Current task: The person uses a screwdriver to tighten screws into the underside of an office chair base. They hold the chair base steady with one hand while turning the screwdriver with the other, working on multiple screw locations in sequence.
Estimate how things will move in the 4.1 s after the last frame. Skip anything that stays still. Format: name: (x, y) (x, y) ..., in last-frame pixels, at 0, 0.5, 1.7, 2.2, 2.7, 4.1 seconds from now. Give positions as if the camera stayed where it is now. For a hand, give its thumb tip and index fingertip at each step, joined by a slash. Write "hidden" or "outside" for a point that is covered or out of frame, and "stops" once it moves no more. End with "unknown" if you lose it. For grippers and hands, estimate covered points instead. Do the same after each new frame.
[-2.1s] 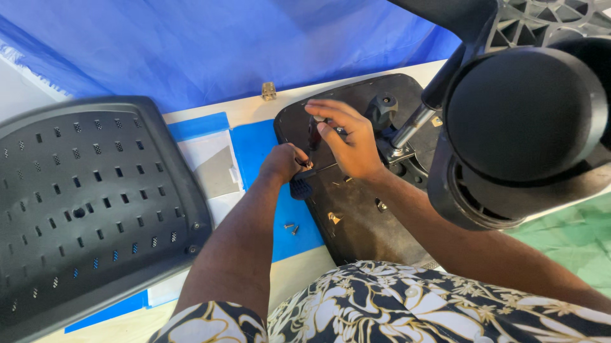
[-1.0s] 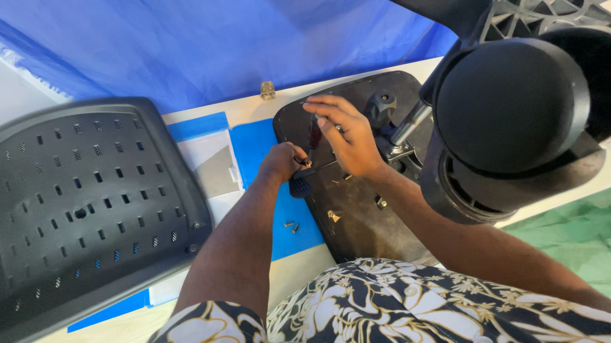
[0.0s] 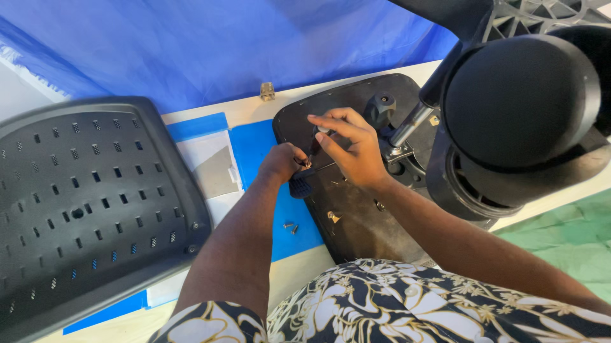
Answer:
right hand: (321, 138)/(312, 119) (315, 124)/(310, 105) (321, 135)/(314, 113) (313, 129)/(308, 109) stops

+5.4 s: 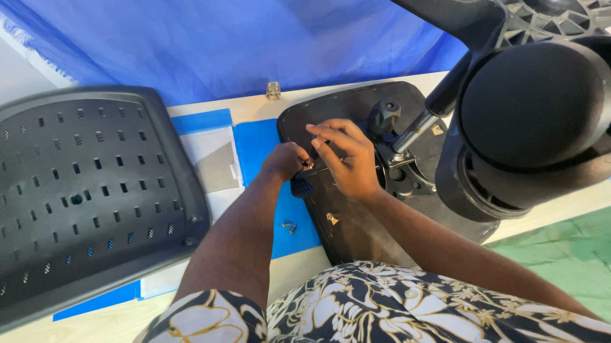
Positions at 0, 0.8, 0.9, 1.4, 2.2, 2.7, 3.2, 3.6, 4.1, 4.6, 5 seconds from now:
dark red-handled screwdriver: (316, 151) (314, 134) (316, 137) (320, 147) (314, 141) (318, 145) (319, 144) (319, 141) (319, 145) (315, 138) (320, 140)
right hand: (317, 143)/(312, 126) (323, 119)/(313, 100) (322, 123)/(315, 101) (331, 135)/(323, 115) (324, 122)/(313, 109) (330, 136)/(320, 121) (326, 131)/(321, 111) (328, 125)/(317, 105) (326, 134)/(321, 115) (321, 124)/(312, 105) (332, 127)/(319, 110)

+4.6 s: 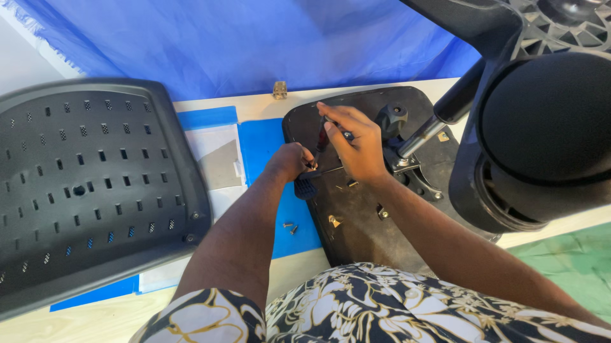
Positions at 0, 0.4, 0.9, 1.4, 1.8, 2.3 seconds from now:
right hand: (330, 124)/(322, 105) (340, 128)/(329, 110) (331, 127)/(321, 112) (332, 131)/(325, 112) (339, 140)/(329, 119) (338, 127)/(328, 110)

